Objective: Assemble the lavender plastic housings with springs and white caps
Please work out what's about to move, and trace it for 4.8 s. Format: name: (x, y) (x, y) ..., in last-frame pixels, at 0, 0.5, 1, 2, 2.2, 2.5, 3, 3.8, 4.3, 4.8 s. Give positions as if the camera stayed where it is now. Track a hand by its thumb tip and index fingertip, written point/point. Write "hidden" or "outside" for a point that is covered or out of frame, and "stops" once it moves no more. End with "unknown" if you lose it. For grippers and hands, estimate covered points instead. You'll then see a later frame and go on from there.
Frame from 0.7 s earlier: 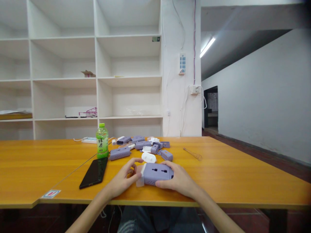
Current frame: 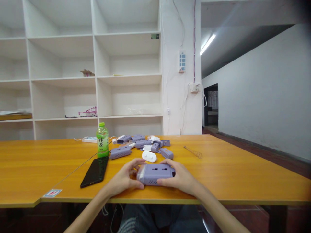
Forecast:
large lavender housing: (156, 174) (157, 175) (156, 171) (141, 166) (142, 165) (138, 165) (130, 160) (134, 163) stops
translucent cap: (140, 174) (141, 175) (137, 169) (131, 159) (130, 159) (129, 158) (125, 157) stops
metal coil spring: (193, 152) (193, 152) (193, 152) (193, 152) (193, 152) (193, 153) (190, 143) (182, 151) (186, 155) (184, 163)
small flat lavender plate: hidden hidden hidden hidden hidden hidden hidden (163, 149) (175, 165) (168, 193)
left hand: (144, 189)/(146, 163) (147, 190)/(148, 164) (158, 185)/(159, 162) (151, 171)/(148, 158) (152, 172)/(148, 155) (148, 170)/(148, 164) (151, 165)/(151, 157) (162, 150)/(160, 146) (181, 177)/(178, 167) (166, 198)/(170, 197)
right hand: (159, 183)/(160, 167) (157, 183)/(159, 166) (165, 158)/(167, 164) (203, 156)/(202, 150) (197, 160)/(194, 151) (198, 159)/(193, 157) (198, 143)/(193, 146) (180, 151)/(180, 152) (189, 152)/(182, 149) (186, 168)/(181, 164)

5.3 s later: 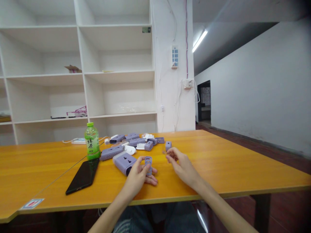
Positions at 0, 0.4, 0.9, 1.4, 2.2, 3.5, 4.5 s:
metal coil spring: (168, 154) (168, 160) (171, 163) (168, 162) (170, 168) (168, 172) (169, 163)
left hand: (155, 161)/(148, 159) (157, 168)/(148, 156) (157, 166)/(148, 155) (157, 167)/(150, 153) (156, 170)/(155, 153) (154, 171)/(156, 154) (157, 172)/(157, 155)
right hand: (168, 156)/(168, 157) (168, 152)/(170, 153) (166, 164)/(165, 159) (156, 164)/(154, 165) (154, 171)/(155, 164) (156, 173)/(154, 167) (156, 168)/(156, 164)

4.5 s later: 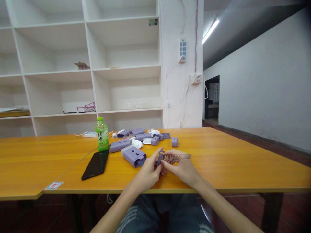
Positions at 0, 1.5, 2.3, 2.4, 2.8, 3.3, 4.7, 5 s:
metal coil spring: (176, 157) (177, 159) (176, 160) (176, 160) (176, 161) (169, 159) (164, 149) (162, 150)
small flat lavender plate: (160, 159) (158, 160) (159, 159) (159, 159) (158, 161) (158, 162) (159, 166) (164, 168)
left hand: (164, 165)/(164, 149) (163, 164)/(165, 151) (165, 164)/(164, 150) (164, 164)/(164, 151) (162, 165)/(166, 152) (164, 163)/(166, 156) (167, 165)/(165, 156) (166, 166)/(165, 161)
right hand: (163, 161)/(163, 157) (163, 161)/(162, 158) (163, 162)/(162, 157) (164, 162)/(162, 157) (163, 162)/(162, 158) (164, 167)/(160, 158) (167, 167)/(164, 158) (171, 136)/(171, 133)

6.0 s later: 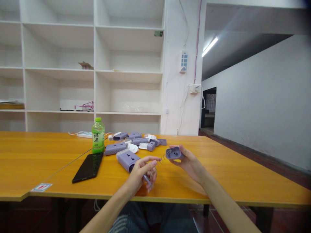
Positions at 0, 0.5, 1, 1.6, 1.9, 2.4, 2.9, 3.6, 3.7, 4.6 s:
small flat lavender plate: (147, 181) (150, 183) (149, 183) (151, 183) (152, 185) (151, 183) (150, 183) (151, 184) stops
lavender end cap: (173, 153) (171, 155) (172, 157) (171, 157) (170, 156) (170, 157) (170, 157) (168, 158) (168, 159) (166, 161)
left hand: (156, 162)/(161, 159) (161, 165)/(162, 164) (159, 164)/(162, 163) (161, 166)/(163, 164) (163, 168)/(165, 167) (161, 166)/(163, 166) (160, 165)/(164, 166) (162, 167)/(164, 166) stops
right hand: (180, 146)/(171, 148) (173, 151)/(170, 149) (174, 151)/(169, 146) (173, 151)/(167, 148) (173, 151)/(167, 148) (172, 152)/(167, 148) (172, 152)/(167, 149) (170, 154)/(165, 150) (169, 154)/(164, 151) (166, 159)/(161, 154)

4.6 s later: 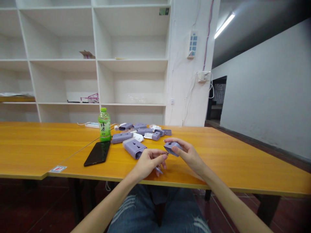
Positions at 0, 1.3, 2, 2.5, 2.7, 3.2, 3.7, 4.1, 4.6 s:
large lavender housing: (135, 149) (135, 149) (139, 150) (142, 151) (143, 149) (139, 149) (142, 152) (150, 156) (153, 158)
translucent cap: (127, 143) (127, 143) hidden hidden hidden (126, 149) (128, 151) (129, 154) (131, 157)
metal coil spring: (166, 155) (172, 151) (164, 156) (165, 155) (165, 155) (163, 156) (161, 156) (163, 158) hidden
small flat lavender plate: (159, 170) (162, 154) (153, 156) (154, 155) hidden hidden hidden hidden hidden
lavender end cap: (173, 148) (187, 145) (180, 155) (181, 156) (180, 156) (177, 158) (174, 158) (169, 157) (168, 158)
left hand: (169, 155)/(170, 155) (163, 154)/(164, 145) (140, 158)/(143, 144) (146, 159)/(143, 146) (153, 155)/(149, 142) (150, 153)/(152, 147) (144, 165)/(145, 142) (155, 170)/(153, 148) (157, 166)/(161, 152)
right hand: (172, 147)/(167, 142) (179, 143)/(185, 144) (176, 166)/(173, 150) (173, 165)/(171, 152) (172, 165)/(170, 152) (169, 168)/(166, 153) (166, 169)/(164, 151) (161, 170)/(163, 147) (160, 171)/(160, 151)

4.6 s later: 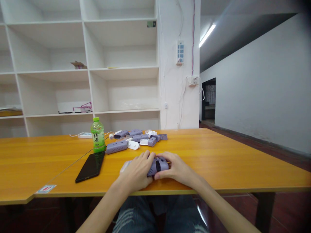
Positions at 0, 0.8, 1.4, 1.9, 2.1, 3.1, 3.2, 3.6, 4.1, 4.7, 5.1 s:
large lavender housing: (148, 167) (140, 166) (142, 164) (144, 165) (144, 165) (153, 165) (160, 163) (162, 163) (162, 162) (165, 164) (164, 165)
translucent cap: (124, 168) (126, 168) (128, 164) hidden hidden hidden (145, 163) (149, 165) (149, 164) (149, 166) (150, 168)
lavender end cap: (163, 165) (163, 161) (162, 162) (163, 165) (163, 165) (169, 164) (176, 161) (178, 161) stops
white oval plate: (133, 145) (133, 145) (133, 145) (133, 145) (133, 145) (133, 145) (133, 145) (135, 144) (139, 144) (166, 153) (170, 155)
left hand: (153, 175)/(156, 159) (153, 172)/(158, 161) (159, 175)/(158, 152) (142, 176)/(143, 155) (145, 177)/(145, 156) (154, 175)/(149, 154) (155, 170)/(150, 151) (133, 149)/(140, 143) (140, 146)/(140, 145) (164, 157)/(166, 152) (168, 157)/(171, 150)
right hand: (155, 180)/(155, 158) (156, 170)/(157, 155) (153, 175)/(155, 156) (165, 179)/(161, 156) (163, 179)/(159, 157) (167, 177)/(163, 155) (171, 175)/(168, 153) (173, 175)/(170, 151) (173, 175)/(169, 152) (173, 174)/(168, 152) (173, 174)/(169, 155)

